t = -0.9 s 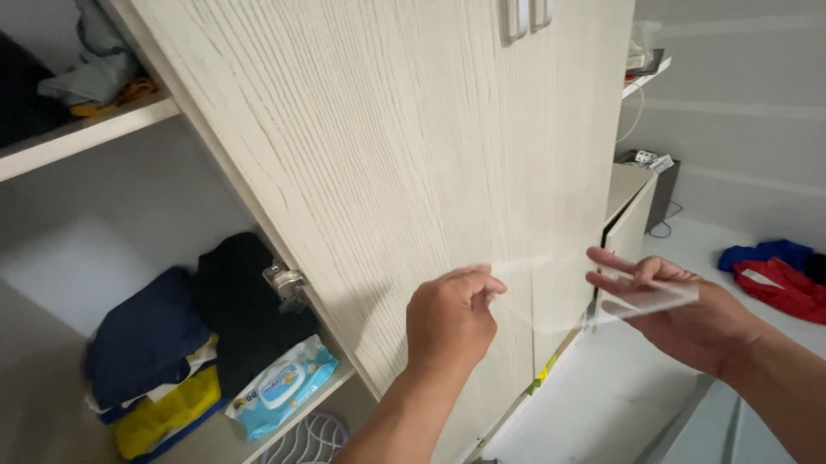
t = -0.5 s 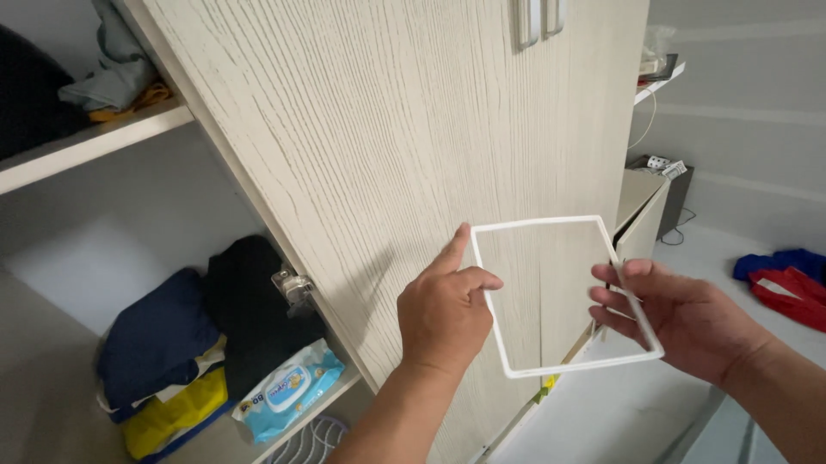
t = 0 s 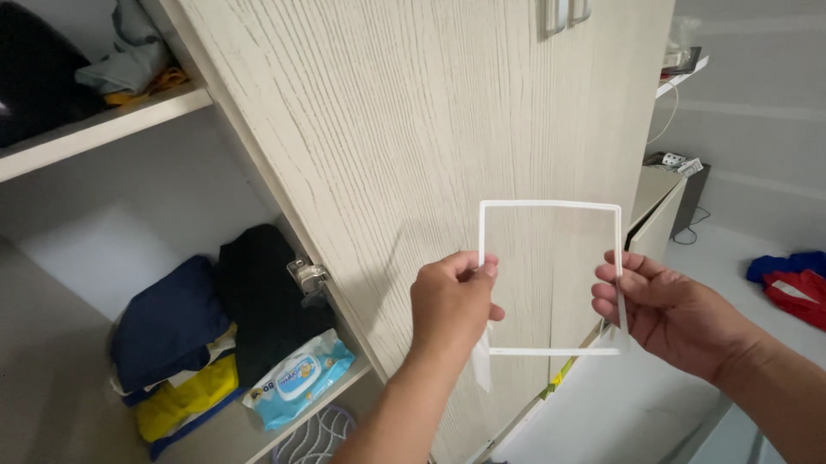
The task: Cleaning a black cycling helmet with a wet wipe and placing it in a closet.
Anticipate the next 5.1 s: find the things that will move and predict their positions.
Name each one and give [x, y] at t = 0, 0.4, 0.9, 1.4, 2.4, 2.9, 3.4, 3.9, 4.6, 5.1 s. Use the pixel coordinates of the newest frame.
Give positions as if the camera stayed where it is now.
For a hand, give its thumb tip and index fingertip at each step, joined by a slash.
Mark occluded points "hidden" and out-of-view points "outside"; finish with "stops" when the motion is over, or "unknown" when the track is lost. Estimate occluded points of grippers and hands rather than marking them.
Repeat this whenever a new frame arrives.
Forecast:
white rectangular plastic frame: [551, 278] [548, 290] [590, 258] [618, 242] [753, 242] outside hidden hidden outside outside
white wet wipe: [481, 365] [462, 364] [535, 346] [535, 323] [671, 328] [808, 320] outside outside outside outside
left hand: [494, 264]/[498, 268] [483, 279]/[494, 281] [560, 264]/[560, 267] [568, 255]/[565, 259] [719, 248]/[714, 271] outside outside outside outside outside
right hand: [625, 272]/[606, 259] [621, 292]/[605, 272] [635, 283]/[609, 298] [613, 296]/[600, 313] [787, 300]/[764, 311] outside outside outside outside outside

